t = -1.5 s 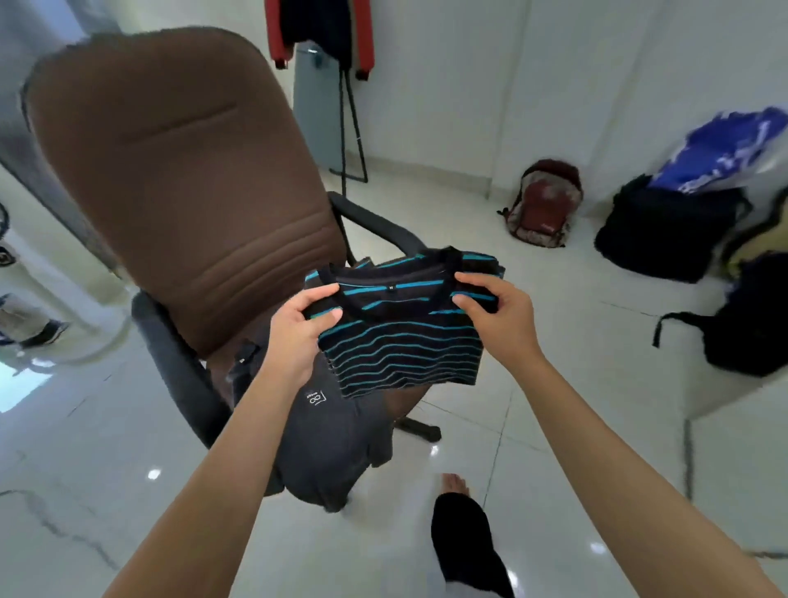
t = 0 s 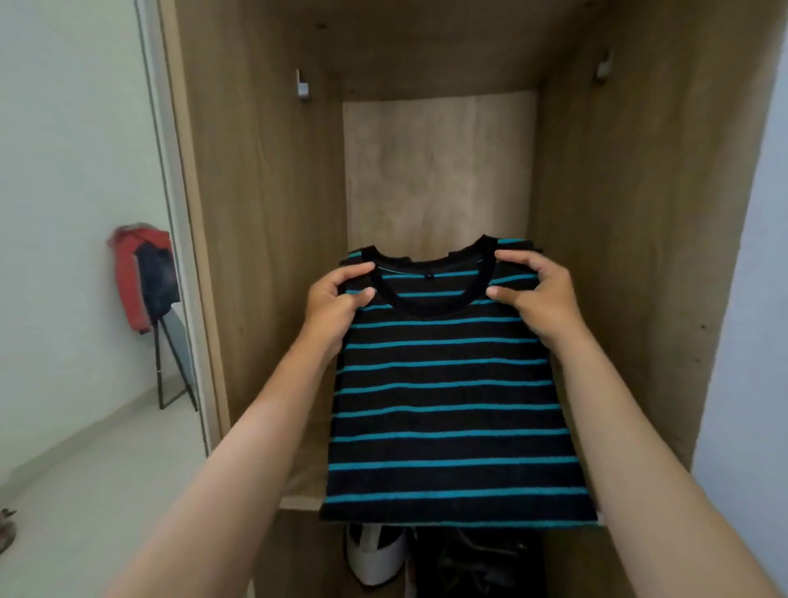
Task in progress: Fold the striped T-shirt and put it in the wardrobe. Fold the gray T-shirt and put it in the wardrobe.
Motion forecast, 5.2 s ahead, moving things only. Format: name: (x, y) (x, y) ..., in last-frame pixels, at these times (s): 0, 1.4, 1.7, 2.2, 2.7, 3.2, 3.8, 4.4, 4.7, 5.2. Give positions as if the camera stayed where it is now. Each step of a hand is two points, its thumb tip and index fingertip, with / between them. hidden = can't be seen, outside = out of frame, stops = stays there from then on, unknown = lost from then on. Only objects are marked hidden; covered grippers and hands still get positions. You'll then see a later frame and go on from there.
black T-shirt with blue stripes: (446, 388) (453, 428) (453, 428) hidden hidden hidden hidden hidden hidden hidden
left hand: (375, 293)/(373, 264) outside unknown
right hand: (484, 290)/(494, 251) outside/(278, 529) unknown

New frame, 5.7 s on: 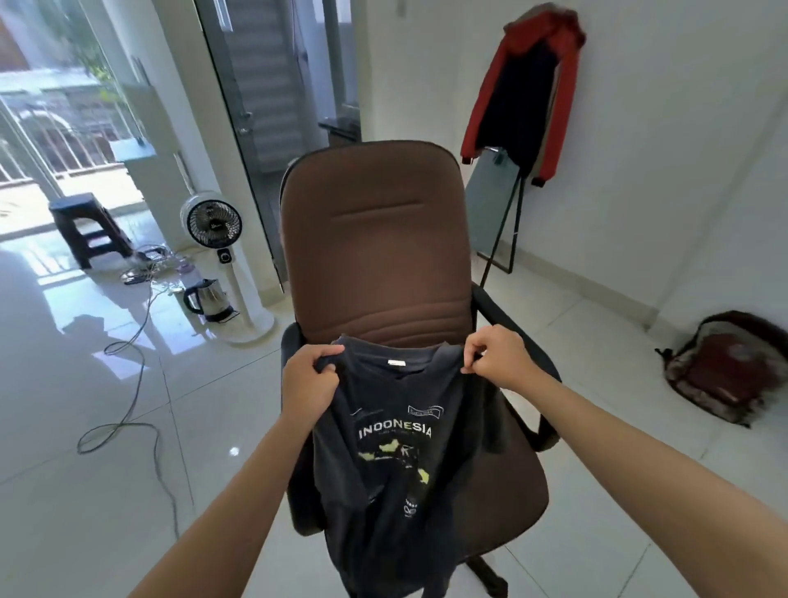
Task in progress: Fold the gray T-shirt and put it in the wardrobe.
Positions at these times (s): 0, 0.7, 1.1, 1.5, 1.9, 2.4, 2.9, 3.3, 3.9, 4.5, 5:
dark gray T-shirt with Indonesia print: (400, 459) (452, 390) (456, 339) (450, 302) (449, 315) (435, 333) (456, 320) (481, 309) (484, 338) (503, 334) (498, 316)
left hand: (328, 366)/(341, 347) (313, 247)/(348, 246) (279, 173)/(317, 169) (257, 142)/(294, 136) (243, 152)/(276, 147) (268, 163)/(286, 151) (271, 154)/(294, 142) (301, 117)/(312, 103) (304, 89)/(309, 62) (367, 93)/(373, 74) (375, 134)/(377, 132)
right hand: (468, 373)/(468, 370) (580, 305)/(568, 289) (615, 235)/(620, 215) (594, 162)/(615, 132) (621, 150)/(591, 121) (621, 151)/(587, 169) (622, 146)/(612, 98) (677, 95)/(669, 83) (679, 131)/(688, 137) (679, 153)/(674, 125) (659, 154)/(666, 150)

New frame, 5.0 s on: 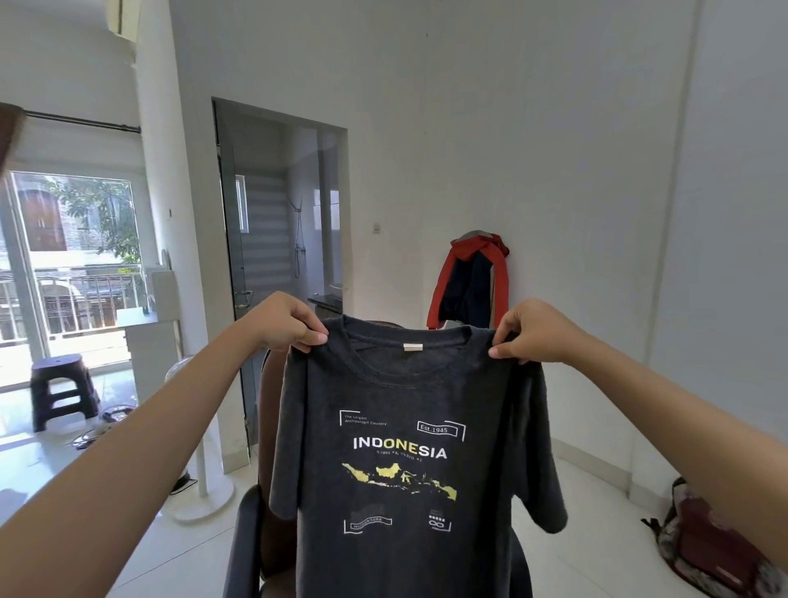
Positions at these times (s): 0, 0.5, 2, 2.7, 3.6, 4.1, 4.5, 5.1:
dark gray T-shirt with Indonesia print: (406, 459) (395, 471) (398, 463) (384, 482) (384, 481) (411, 470) (416, 468) (372, 487)
left hand: (325, 338)/(326, 337) (328, 355)/(329, 343) (319, 344)/(324, 335) (311, 348)/(316, 340) (318, 344)/(325, 338) (328, 346)/(326, 337) (329, 347)/(325, 339) (316, 347)/(316, 339)
right hand: (489, 351)/(493, 349) (477, 360)/(487, 359) (478, 356)/(473, 358) (473, 403)/(467, 400) (462, 392)/(459, 393) (464, 360)/(497, 353) (464, 343)/(492, 345) (461, 413)/(448, 409)

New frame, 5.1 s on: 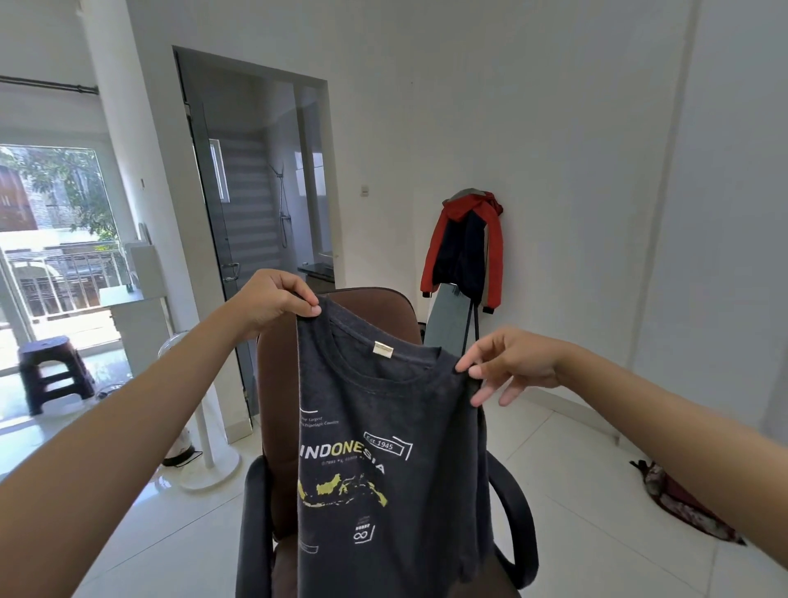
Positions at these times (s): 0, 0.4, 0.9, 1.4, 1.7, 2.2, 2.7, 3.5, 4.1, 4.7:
dark gray T-shirt with Indonesia print: (384, 459) (379, 479) (385, 478) (408, 467) (416, 452) (409, 424) (390, 425) (371, 422) (378, 403) (405, 479)
left hand: (314, 317)/(314, 308) (308, 323)/(309, 315) (305, 330)/(306, 322) (314, 335)/(314, 327) (316, 339)/(319, 331) (322, 311)/(301, 289) (307, 296)/(299, 286) (314, 299)/(307, 284) (333, 333)/(333, 322) (346, 420)/(337, 403)
right hand: (473, 378)/(459, 375) (457, 406)/(446, 403) (484, 384)/(458, 386) (475, 357)/(489, 354) (480, 320)/(501, 315) (474, 283)/(503, 265) (455, 291)/(464, 274) (408, 284)/(424, 273) (389, 327)/(398, 316) (427, 392)/(439, 377)

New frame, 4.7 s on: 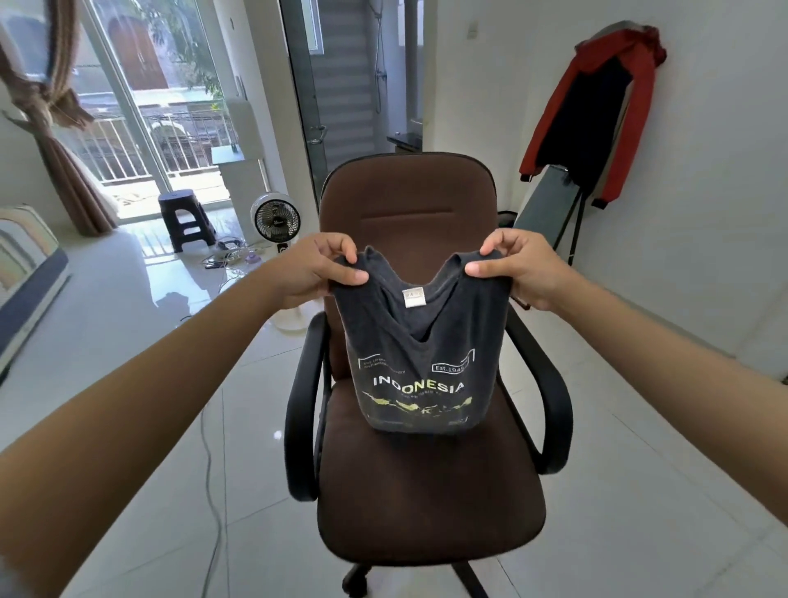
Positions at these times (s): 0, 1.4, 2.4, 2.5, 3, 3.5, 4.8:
dark gray T-shirt with Indonesia print: (419, 358) (421, 281) (420, 465) (421, 455) (420, 472) (421, 471) (418, 465)
left hand: (363, 285)/(351, 264) (363, 262)/(351, 243) (375, 424)/(374, 411) (377, 412)/(377, 400) (380, 415)/(378, 402) (379, 448)/(377, 433) (369, 465)/(367, 458)
right hand: (466, 272)/(485, 256) (481, 240)/(494, 229) (461, 426)/(466, 416) (456, 412)/(461, 403) (453, 418)/(455, 409) (450, 441)/(457, 426) (380, 413)/(378, 410)

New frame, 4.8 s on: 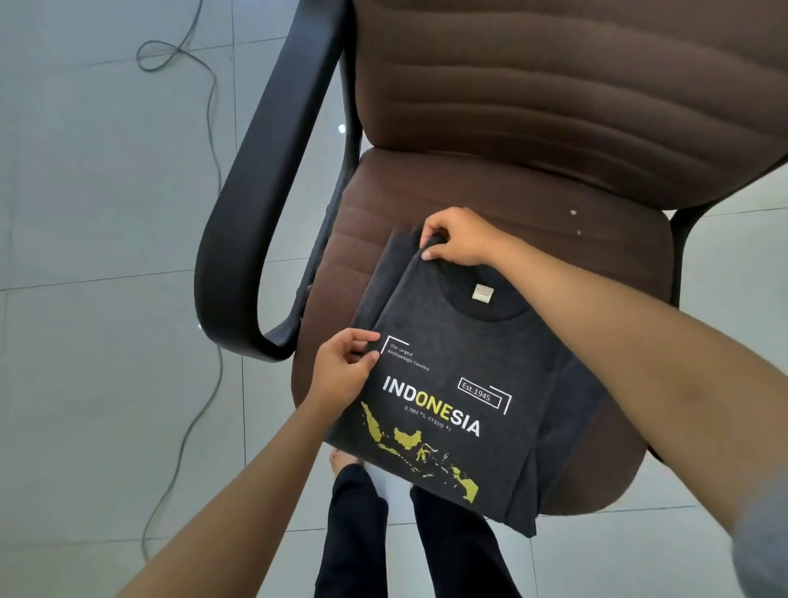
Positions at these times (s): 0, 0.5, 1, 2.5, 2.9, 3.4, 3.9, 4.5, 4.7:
dark gray T-shirt with Indonesia print: (456, 382) (450, 378) (472, 385) (463, 386) (466, 387) (464, 387) (461, 380) (448, 369) (446, 367)
left hand: (376, 350)/(376, 336) (356, 377)/(358, 368) (498, 339)/(503, 324) (536, 356)/(563, 363) (540, 361)/(556, 372) (593, 368)/(602, 390) (578, 344)/(575, 362) (526, 337)/(537, 333) (534, 332)/(539, 332)
right hand: (423, 256)/(423, 250) (412, 243)/(409, 230) (544, 358)/(547, 341) (517, 432)/(527, 429) (518, 436)/(530, 430) (541, 446)/(555, 439) (536, 437)/(548, 436) (503, 428)/(523, 431) (496, 430)/(528, 432)

